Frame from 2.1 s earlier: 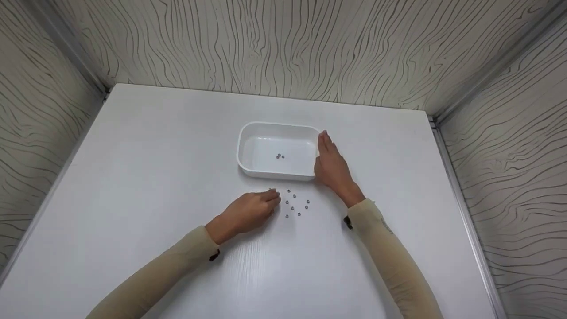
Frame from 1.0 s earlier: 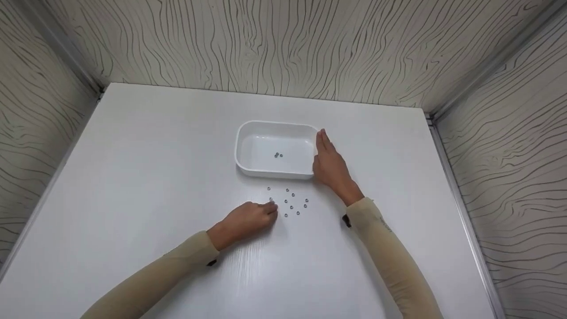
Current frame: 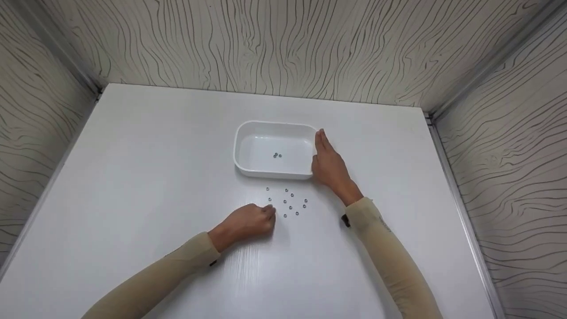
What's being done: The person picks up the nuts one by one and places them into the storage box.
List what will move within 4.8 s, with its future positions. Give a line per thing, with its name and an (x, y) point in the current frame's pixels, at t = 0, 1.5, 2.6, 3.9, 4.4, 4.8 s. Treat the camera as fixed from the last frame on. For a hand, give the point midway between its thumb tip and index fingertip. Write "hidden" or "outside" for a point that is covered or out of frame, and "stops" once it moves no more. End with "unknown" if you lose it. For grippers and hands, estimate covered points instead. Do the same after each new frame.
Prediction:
small metal nut: hidden (276, 204) (276, 171) (275, 149) (271, 143) (265, 141)
left hand: (274, 220) (276, 216) (279, 184) (281, 157) (277, 148) (271, 147)

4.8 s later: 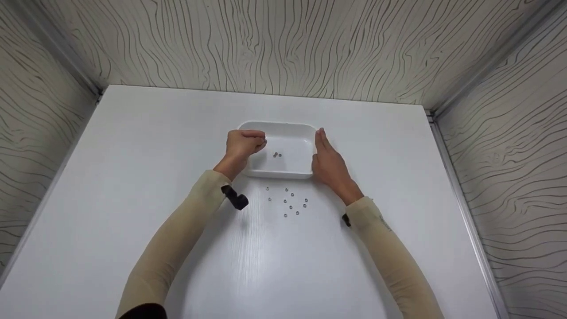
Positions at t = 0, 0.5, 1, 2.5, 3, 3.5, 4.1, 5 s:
left hand: (271, 146) (268, 143) (270, 142) (276, 204) (278, 207) (275, 209) stops

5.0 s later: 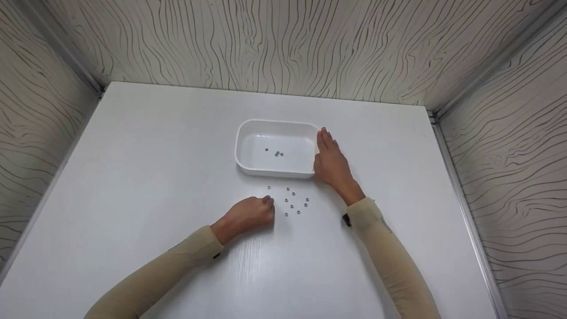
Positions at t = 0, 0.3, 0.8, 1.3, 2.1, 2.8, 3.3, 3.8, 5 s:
small metal nut: (271, 198) (271, 198) (273, 199) (278, 199) (275, 176) (270, 159) (266, 146) (261, 138) hidden
left hand: (273, 212) (274, 210) (274, 211) (281, 212) (280, 185) (276, 166) (270, 152) (267, 145) (281, 156)

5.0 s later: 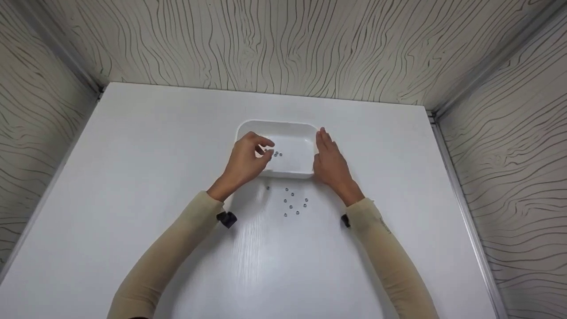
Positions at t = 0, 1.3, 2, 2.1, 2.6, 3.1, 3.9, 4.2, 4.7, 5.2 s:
small metal nut: (268, 188) hidden hidden hidden (268, 190) (268, 191) (268, 191) (269, 192) (277, 193) (282, 182)
left hand: (280, 156) (283, 202) (276, 198) (274, 199) (272, 206) (271, 208) (272, 208) (272, 208) (278, 207) (284, 193)

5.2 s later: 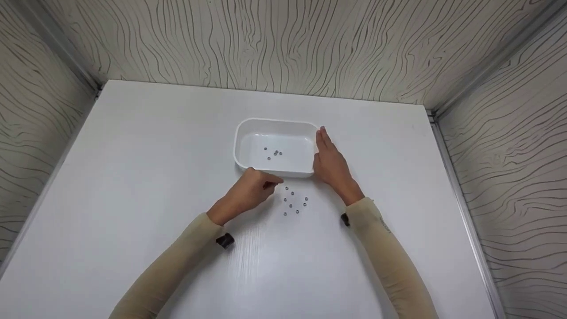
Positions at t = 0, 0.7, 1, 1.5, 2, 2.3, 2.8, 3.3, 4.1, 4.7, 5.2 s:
small metal nut: (282, 181) (270, 153) (267, 143) (267, 139) (263, 137) (261, 137) (263, 164) stops
left hand: (284, 191) (277, 160) (272, 149) (273, 142) (268, 142) (268, 142) (269, 141) (282, 155) (297, 208) (292, 219) (292, 221)

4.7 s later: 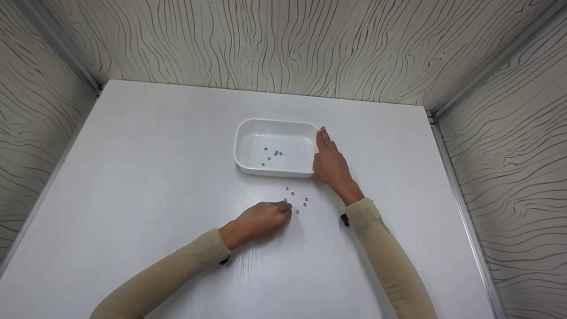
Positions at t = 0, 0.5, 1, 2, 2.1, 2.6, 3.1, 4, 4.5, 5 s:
small metal nut: hidden hidden (286, 212) (287, 212) (287, 212) (287, 207) (291, 198) (295, 185) (288, 160) (279, 150)
left hand: (292, 219) (293, 221) (289, 223) (290, 225) (290, 224) (290, 219) (292, 210) (296, 196) (293, 171) (285, 158)

